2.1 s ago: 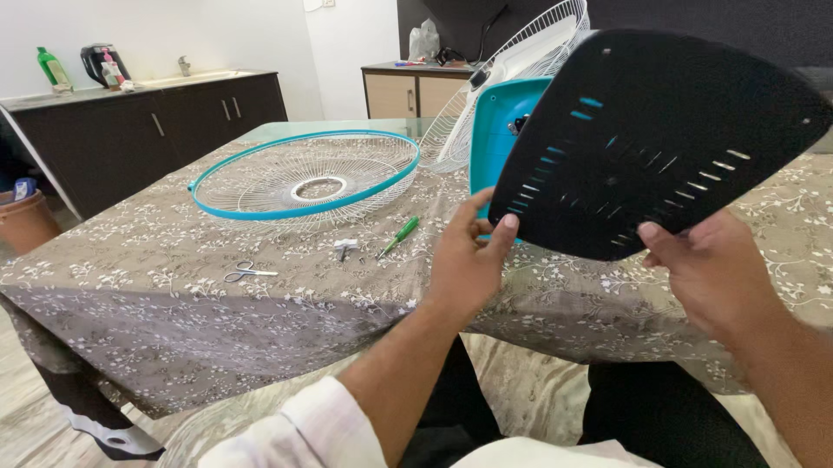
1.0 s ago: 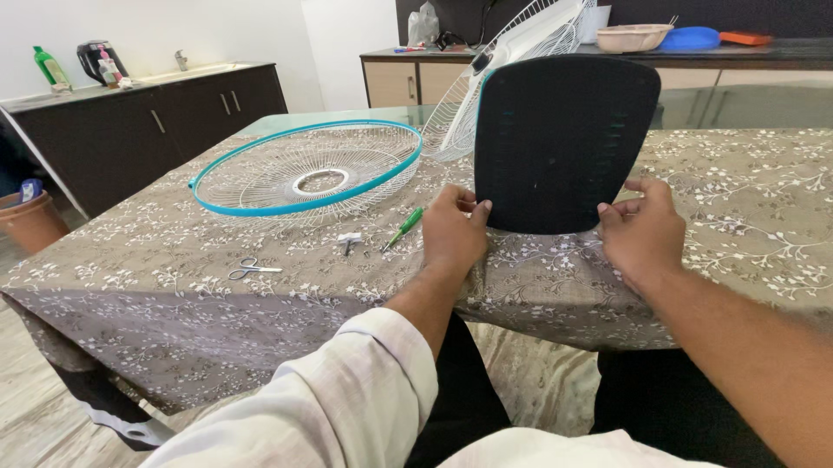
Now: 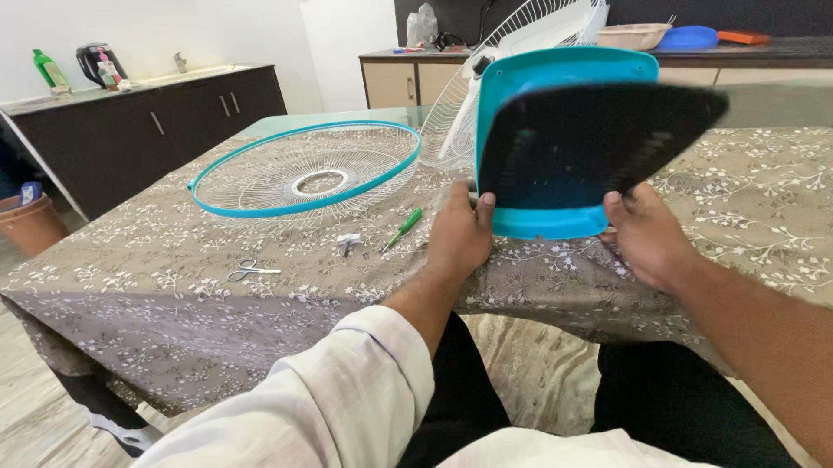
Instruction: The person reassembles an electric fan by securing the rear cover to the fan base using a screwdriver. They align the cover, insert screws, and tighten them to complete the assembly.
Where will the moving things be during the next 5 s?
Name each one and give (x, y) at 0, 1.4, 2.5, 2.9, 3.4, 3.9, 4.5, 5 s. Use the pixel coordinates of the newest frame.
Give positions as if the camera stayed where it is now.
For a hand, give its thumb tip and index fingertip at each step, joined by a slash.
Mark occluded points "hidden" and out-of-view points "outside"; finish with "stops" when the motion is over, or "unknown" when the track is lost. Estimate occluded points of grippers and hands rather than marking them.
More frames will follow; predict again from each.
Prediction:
black vented base cover: (586, 146) (568, 145) (566, 150) (574, 143) (558, 139) (559, 140) (563, 147) (558, 148)
left hand: (488, 195)/(474, 185) (489, 184)/(456, 145) (520, 211)/(459, 166) (512, 214)/(457, 160) (505, 209)/(462, 155) (493, 196)/(457, 160) (495, 193)/(457, 154) (491, 193)/(475, 189)
right hand: (609, 193)/(598, 194) (614, 188)/(598, 180) (580, 218)/(594, 178) (596, 220)/(625, 182) (598, 208)/(630, 189) (601, 192)/(620, 166) (604, 193)/(599, 175) (605, 193)/(609, 183)

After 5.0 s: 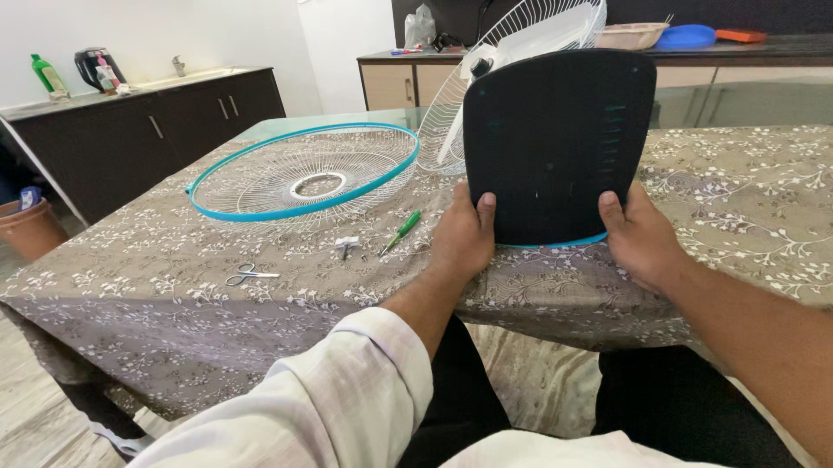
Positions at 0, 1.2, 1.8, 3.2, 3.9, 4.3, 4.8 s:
black vented base cover: (556, 147) (556, 149) (631, 126) (736, 226) stops
green-handled screwdriver: (402, 231) (402, 231) (402, 231) (402, 231) (408, 222) (399, 191) (579, 219)
left hand: (489, 194)/(473, 189) (503, 192)/(471, 183) (487, 184)/(471, 162) (496, 189)/(471, 184) (401, 235)/(384, 233) (390, 207)/(383, 201) (551, 220)/(558, 205)
right hand: (603, 192)/(607, 181) (595, 193)/(629, 173) (666, 187)/(652, 176) (628, 197)/(648, 190) (604, 224)/(613, 228) (605, 223)/(610, 227) (632, 202)/(602, 227)

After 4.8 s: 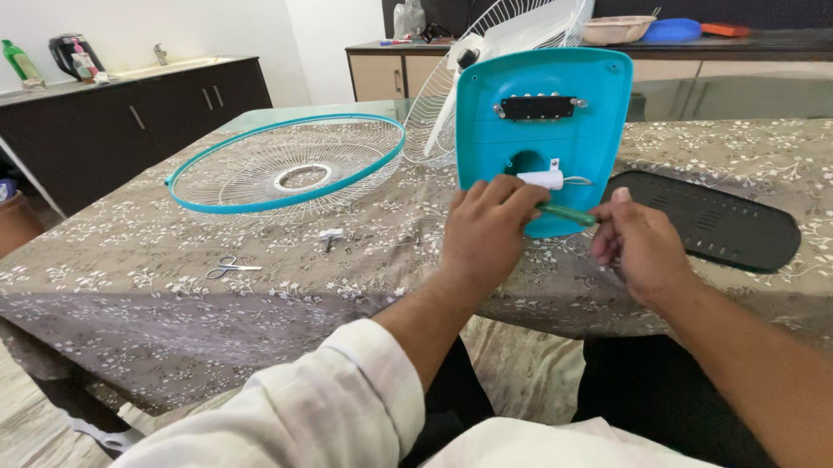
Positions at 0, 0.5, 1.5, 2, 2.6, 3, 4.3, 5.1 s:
green-handled screwdriver: (562, 212) (605, 187) (569, 198) (570, 197) (591, 192) (585, 176) stops
left hand: (534, 212)/(542, 198) (554, 201)/(535, 153) (539, 197)/(538, 165) (541, 197)/(540, 165) (542, 196)/(544, 169) stops
right hand: (615, 194)/(586, 220) (612, 206)/(601, 208) (578, 190)/(559, 202) (579, 189)/(559, 199) (594, 180)/(584, 196) (580, 188)/(596, 197) (582, 183)/(589, 168) (578, 181)/(604, 164)

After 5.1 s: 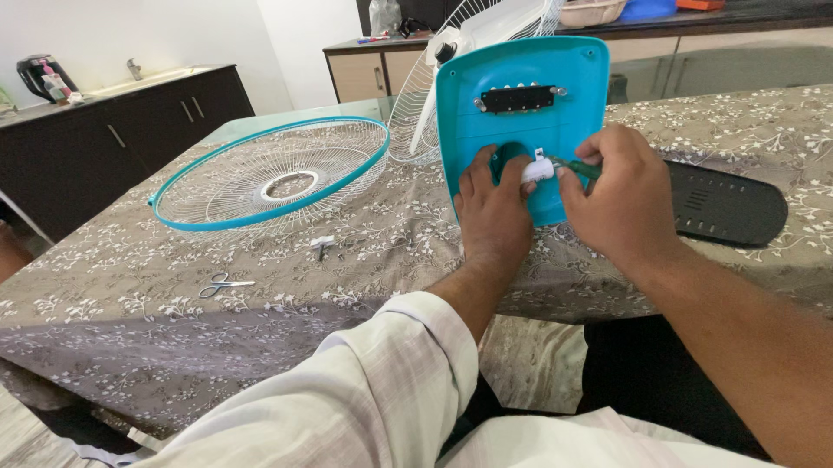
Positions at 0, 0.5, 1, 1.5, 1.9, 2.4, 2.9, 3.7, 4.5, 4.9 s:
green-handled screwdriver: (573, 165) (575, 166) (576, 168) (582, 151) (551, 138) (544, 137) (546, 141) (554, 131) stops
right hand: (562, 170)/(586, 151) (569, 173)/(589, 152) (573, 172)/(584, 156) (564, 163)/(580, 175) (535, 155)/(557, 156) (534, 157)/(554, 155) (533, 161)/(555, 161) (535, 155)/(545, 154) (535, 154)/(543, 152) (533, 157)/(548, 159)

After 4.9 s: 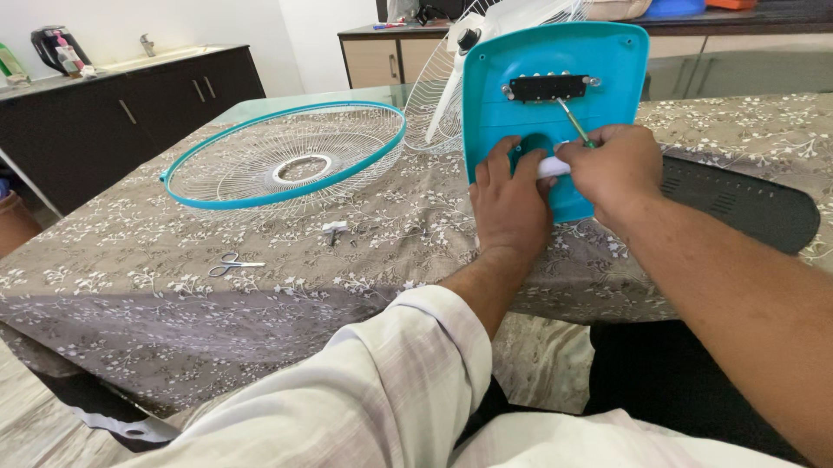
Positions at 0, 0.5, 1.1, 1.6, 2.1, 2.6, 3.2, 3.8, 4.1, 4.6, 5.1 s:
green-handled screwdriver: (578, 127) (589, 122) (581, 126) (573, 130) (580, 122) (577, 127) (579, 127) (581, 131) (581, 131) (589, 139) (617, 161)
left hand: (549, 183)/(544, 153) (551, 182)/(544, 152) (552, 184)/(546, 157) (548, 183)/(540, 156) (548, 183)/(541, 155) (551, 183)/(545, 157) (549, 181)/(545, 154) (552, 185)/(542, 155) (551, 184)/(544, 156) (556, 185)/(552, 159) (565, 181)/(562, 150)
right hand: (559, 150)/(574, 153) (560, 149)/(567, 149) (567, 150)/(576, 153) (557, 149)/(566, 151) (556, 152)/(568, 144) (563, 151)/(573, 153) (560, 149)/(569, 148) (562, 149)/(571, 149) (562, 151)/(572, 147) (565, 153)/(577, 164) (600, 170)/(596, 177)

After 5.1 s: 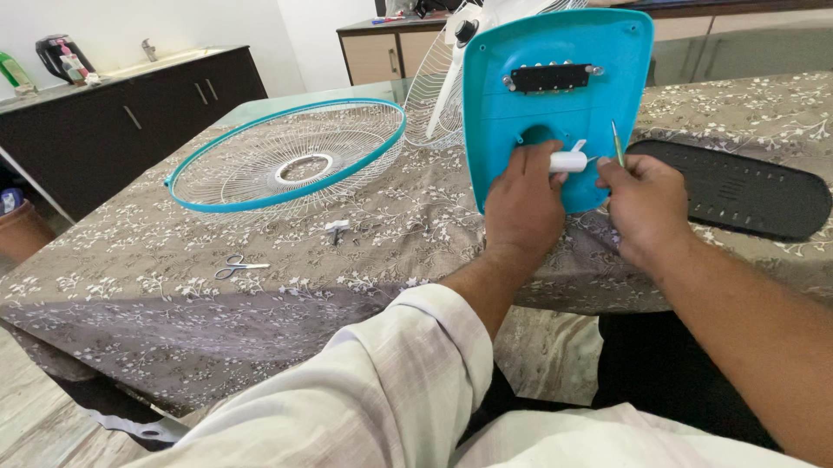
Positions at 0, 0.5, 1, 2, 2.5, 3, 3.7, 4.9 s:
green-handled screwdriver: (618, 149) (620, 155) (629, 152) (602, 155) (612, 154) (618, 157) (615, 158) (594, 140)
white cylindrical capacitor: (566, 161) (553, 155) (558, 174) (574, 161) (575, 189) (570, 161) (571, 155) (564, 155)
left hand: (564, 172)/(560, 140) (560, 170)/(546, 140) (576, 181)/(559, 158) (570, 178)/(566, 151) (572, 198)/(564, 163) (567, 173)/(548, 150) (568, 170)/(551, 131) (569, 171)/(553, 137)
right hand: (601, 160)/(596, 167) (604, 166)/(600, 170) (607, 159)/(612, 164) (591, 165)/(576, 171) (600, 165)/(592, 170) (585, 176)/(586, 181) (581, 175)/(581, 179) (572, 156)/(580, 159)

